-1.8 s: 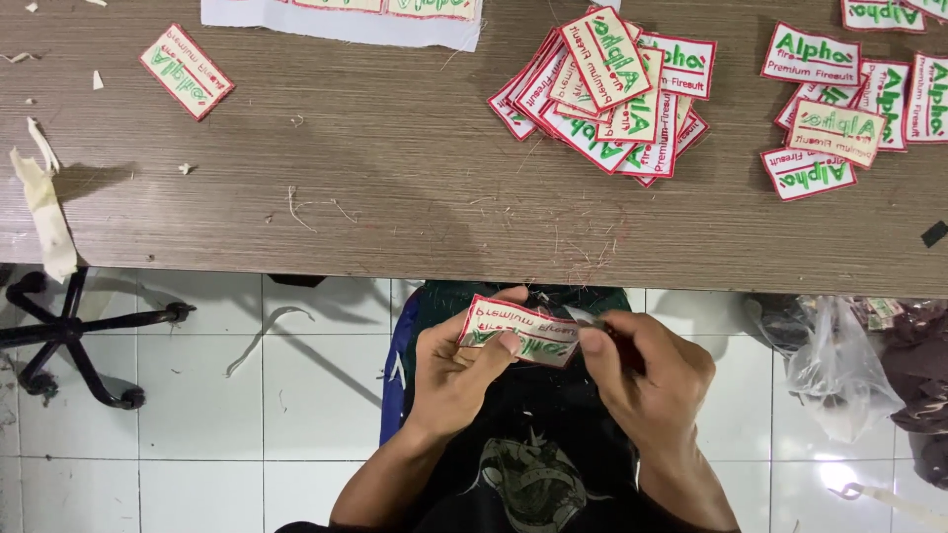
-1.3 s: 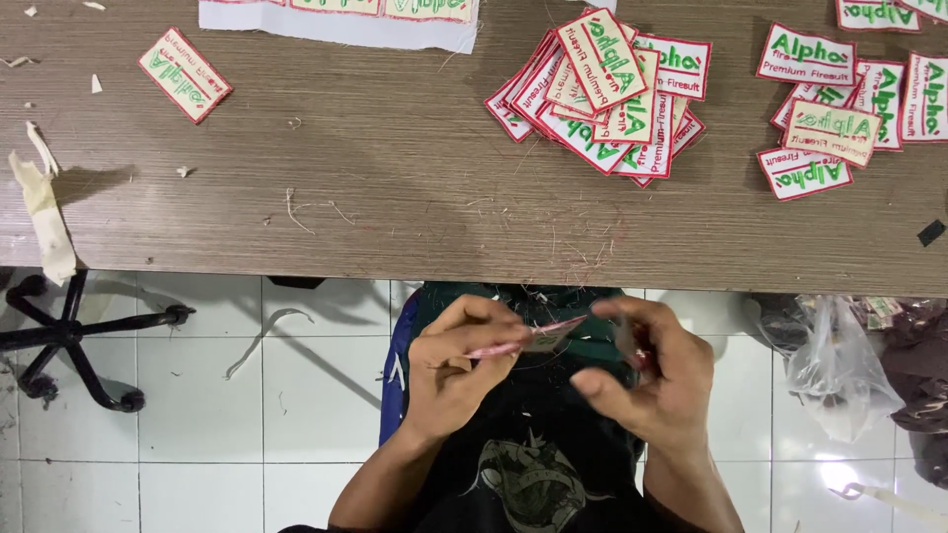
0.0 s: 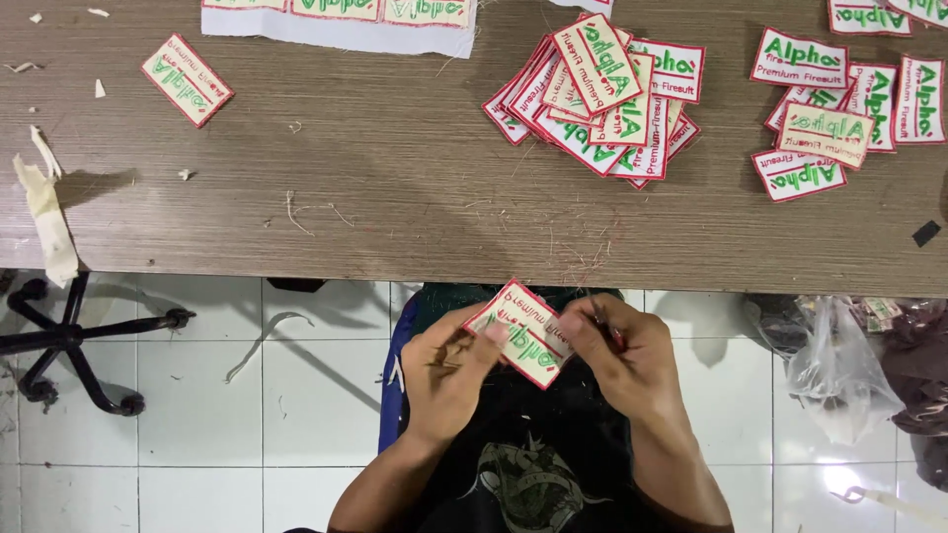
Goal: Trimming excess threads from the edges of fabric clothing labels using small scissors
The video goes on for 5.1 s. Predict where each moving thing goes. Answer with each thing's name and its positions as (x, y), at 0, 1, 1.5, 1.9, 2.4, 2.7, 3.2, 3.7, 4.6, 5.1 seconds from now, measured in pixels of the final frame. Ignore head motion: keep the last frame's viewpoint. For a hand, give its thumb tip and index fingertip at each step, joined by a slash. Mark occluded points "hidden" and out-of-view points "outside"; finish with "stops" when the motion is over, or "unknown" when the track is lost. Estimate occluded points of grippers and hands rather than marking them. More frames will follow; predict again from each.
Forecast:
red-bordered Alpha fabric label: (520, 333) (522, 317) (530, 333) (530, 343) (542, 345) (540, 337) (533, 337) (532, 342) (551, 351) (539, 311)
small red-handled thread snips: (609, 330) (598, 319) (565, 327) (570, 333) (594, 331) (593, 330) (589, 326) (584, 336) (599, 318) (611, 302)
left hand: (501, 332)/(505, 309) (499, 323)/(454, 294) (510, 325)/(486, 271) (510, 329)/(483, 273) (463, 281)/(468, 276) (530, 326)/(531, 300) (520, 323)/(526, 297) (518, 322)/(524, 289) (537, 329)/(545, 312) (543, 339)/(541, 320)
right hand: (569, 318)/(565, 332) (565, 305)/(560, 316) (532, 344)/(567, 315) (551, 335)/(577, 325) (561, 328)/(564, 349) (557, 321)/(560, 334) (566, 331)/(598, 315) (565, 352)/(595, 328) (540, 334)/(560, 301) (584, 306)/(584, 287)

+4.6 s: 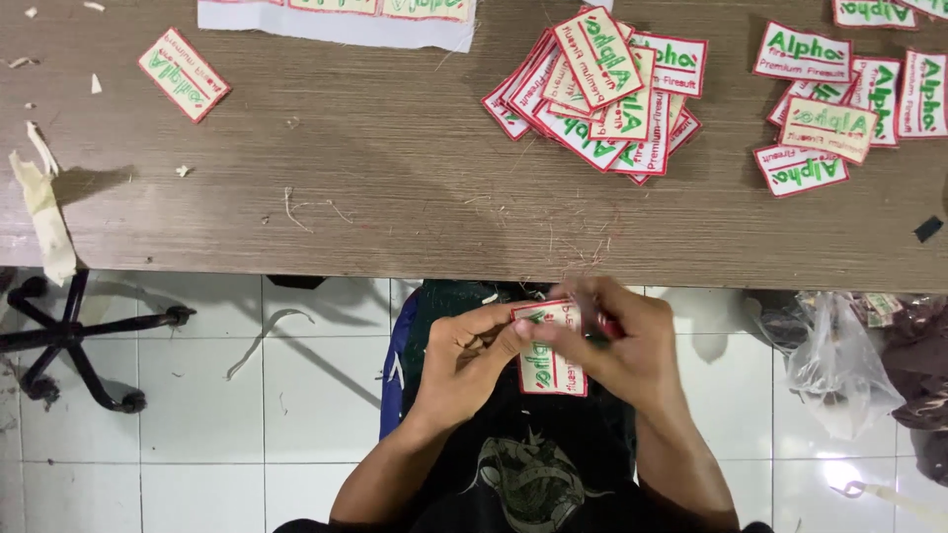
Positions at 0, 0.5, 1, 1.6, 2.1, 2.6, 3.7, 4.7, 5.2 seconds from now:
red-bordered Alpha fabric label: (550, 348) (541, 308) (561, 309) (543, 308) (543, 315) (548, 320) (468, 334) (510, 356) (646, 237)
small red-handled thread snips: (598, 315) (610, 299) (586, 317) (586, 329) (584, 351) (602, 323) (559, 389) (617, 324) (707, 266)
left hand: (535, 326)/(543, 310) (542, 337)/(540, 317) (534, 335)/(534, 315) (532, 335)/(532, 304) (531, 327)/(534, 303) (526, 306)/(520, 286) (490, 319)/(516, 301) (469, 305)/(523, 306) (442, 322)/(471, 324)
right hand: (538, 331)/(559, 299) (583, 303)/(582, 284) (568, 319)/(581, 295) (582, 332)/(584, 316) (582, 350)/(584, 345) (563, 330)/(563, 340) (534, 361)/(540, 354) (584, 312)/(585, 340) (676, 262)/(675, 276)

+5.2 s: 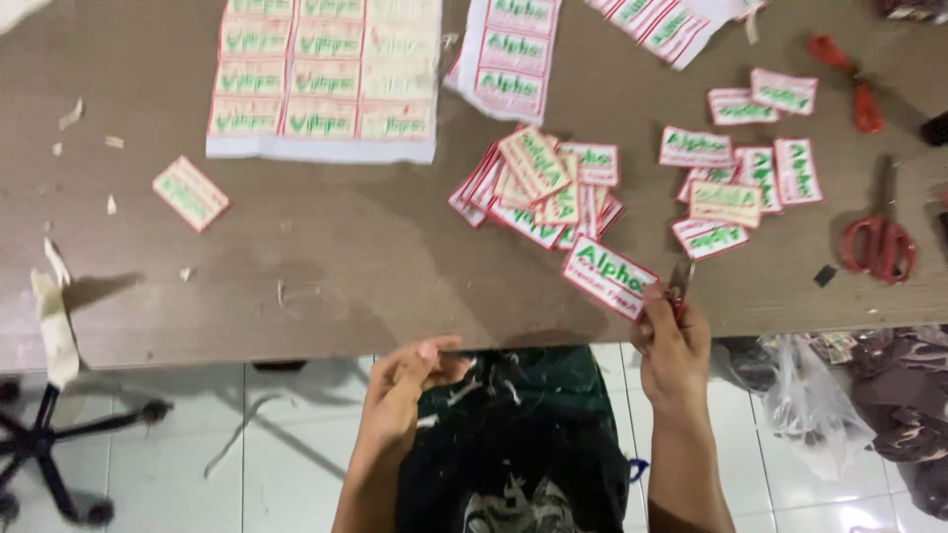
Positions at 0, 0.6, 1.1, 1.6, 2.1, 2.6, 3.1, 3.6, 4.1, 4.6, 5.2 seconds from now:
red-bordered Alpha fabric label: (612, 278) (777, 92) stops
red-bordered Alpha fabric label: (533, 161) (529, 158) (542, 125) (519, 141) (525, 161) (532, 150) (507, 126) (510, 101) (527, 84) (524, 131) (508, 106)
small red-handled thread snips: (678, 293) (565, 232) (603, 243) (582, 291) (573, 282) (577, 305) (581, 303) (587, 296) (593, 302) (605, 286) (575, 306)
left hand: (430, 348)/(458, 348) (513, 355)/(478, 287) (502, 298)/(493, 269) (499, 273)/(506, 255) (500, 289)/(512, 271) (509, 292)/(516, 273) (506, 278)/(508, 265) (508, 280)/(514, 271) (537, 293)/(526, 267) (486, 283)/(486, 240) (509, 292)/(492, 240)
right hand: (650, 289)/(649, 303) (532, 225)/(559, 219) (573, 241)/(576, 252) (543, 284)/(555, 286) (549, 287)/(584, 275) (559, 309)/(580, 293) (566, 308)/(585, 290) (562, 296)/(591, 281) (546, 294)/(549, 304) (562, 282)/(564, 306) (560, 313)/(584, 301)

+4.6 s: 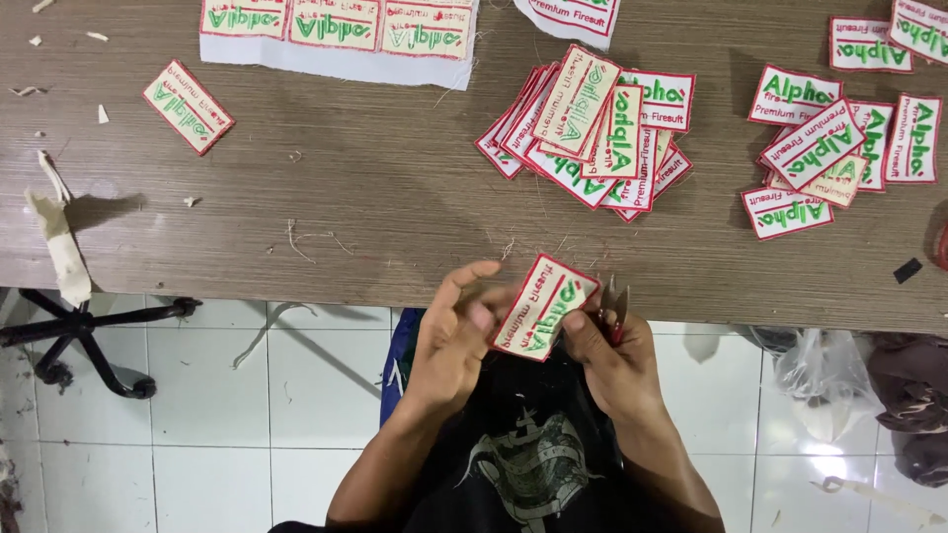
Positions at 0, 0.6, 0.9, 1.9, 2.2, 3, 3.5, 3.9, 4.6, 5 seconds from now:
red-bordered Alpha fabric label: (544, 306) (549, 308) (542, 306) (555, 289) (535, 286) (550, 320) (547, 352) (532, 332) (519, 342) (519, 348)
small red-handled thread snips: (613, 315) (583, 335) (604, 327) (626, 315) (617, 341) (593, 315) (597, 327) (600, 328) (569, 339) (562, 337)
left hand: (494, 315)/(495, 266) (518, 325)/(501, 264) (523, 330)/(504, 268) (501, 321)/(486, 299) (512, 326)/(501, 311) (509, 350)/(509, 333) (542, 408)/(535, 292) (441, 268)/(448, 257) (501, 334)/(512, 310) (500, 339)/(507, 348)
right hand: (570, 309)/(571, 333) (567, 341)/(592, 331) (574, 338)/(599, 312) (575, 302)/(601, 347) (610, 331)/(603, 316) (572, 324)/(609, 305) (554, 335)/(560, 336) (551, 329)/(560, 336) (547, 346)/(583, 328) (536, 342)/(573, 324)

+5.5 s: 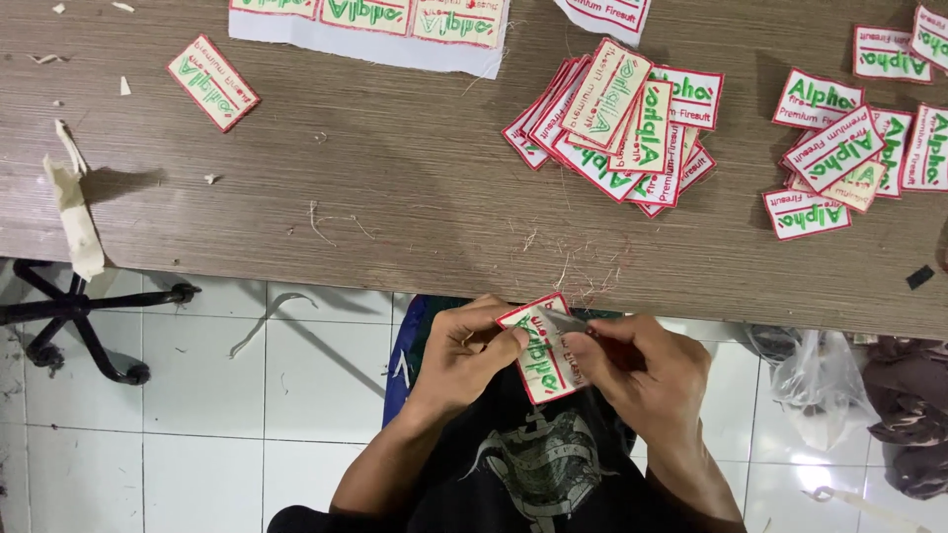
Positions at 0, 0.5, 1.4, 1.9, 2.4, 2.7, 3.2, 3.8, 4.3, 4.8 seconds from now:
red-bordered Alpha fabric label: (545, 348) (545, 357) (547, 317) (550, 322) (557, 310) (551, 320) (551, 344) (554, 340) (563, 316) (568, 315)
small red-handled thread snips: (582, 332) (578, 339) (564, 397) (621, 333) (627, 326) (602, 336) (588, 332) (590, 342) (599, 347) (594, 357)
left hand: (526, 330)/(526, 348) (528, 345)/(524, 365) (526, 323)/(530, 308) (464, 276)/(469, 261) (534, 321)/(534, 304) (522, 315)/(531, 309) (533, 329)/(544, 328) (533, 330)/(546, 321) (542, 339)/(553, 306) (538, 333)/(522, 278)
right hand: (575, 339)/(597, 328) (557, 353)/(585, 329) (564, 347)/(556, 352) (573, 316)/(575, 329) (580, 303)/(582, 321) (581, 338)/(610, 319) (572, 344)/(598, 318) (577, 349)/(599, 335) (573, 347)/(609, 334) (578, 364)/(603, 345)

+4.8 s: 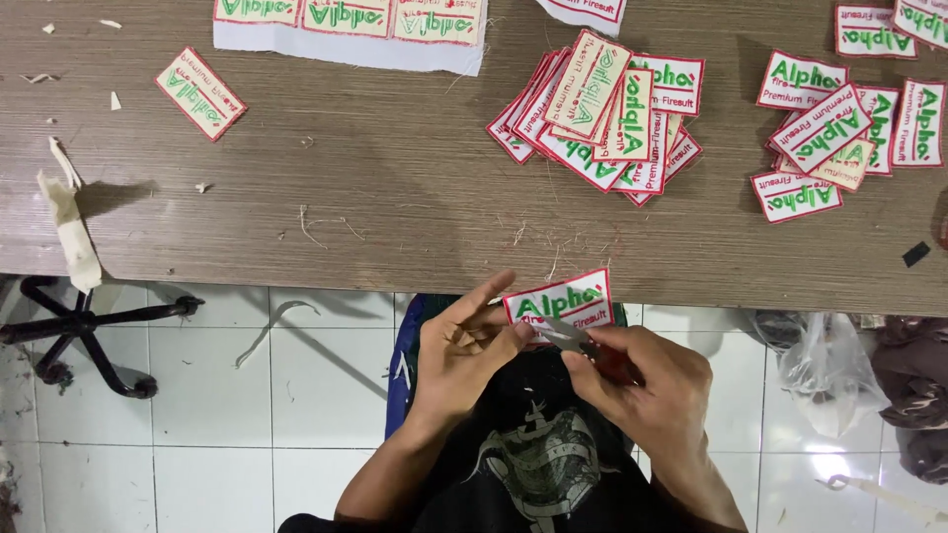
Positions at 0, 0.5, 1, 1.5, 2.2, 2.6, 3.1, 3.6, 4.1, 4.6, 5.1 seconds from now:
red-bordered Alpha fabric label: (558, 306) (554, 306) (556, 312) (556, 321) (558, 339) (554, 343) (543, 356) (549, 356) (551, 333) (548, 339) (550, 342)
small red-handled thread snips: (585, 346) (586, 345) (578, 351) (575, 350) (615, 347) (585, 353) (615, 362) (587, 355) (595, 348) (584, 354) (624, 324)
left hand: (529, 325)/(512, 272) (528, 330)/(510, 278) (525, 330)/(507, 276) (525, 332)/(512, 279) (527, 337)/(520, 307) (536, 348)/(521, 296) (516, 332)/(511, 308) (526, 336)/(512, 300) (507, 326)/(504, 309) (525, 336)/(517, 316) (514, 328)/(509, 304)
right hand: (569, 354)/(595, 335) (563, 343)/(595, 336) (558, 359)/(588, 341) (553, 355)/(584, 338) (566, 346)/(586, 310) (581, 332)/(558, 317) (569, 348)/(588, 323) (590, 324)/(575, 328) (567, 350)/(599, 329) (603, 330)/(557, 313) (600, 333)/(613, 297)

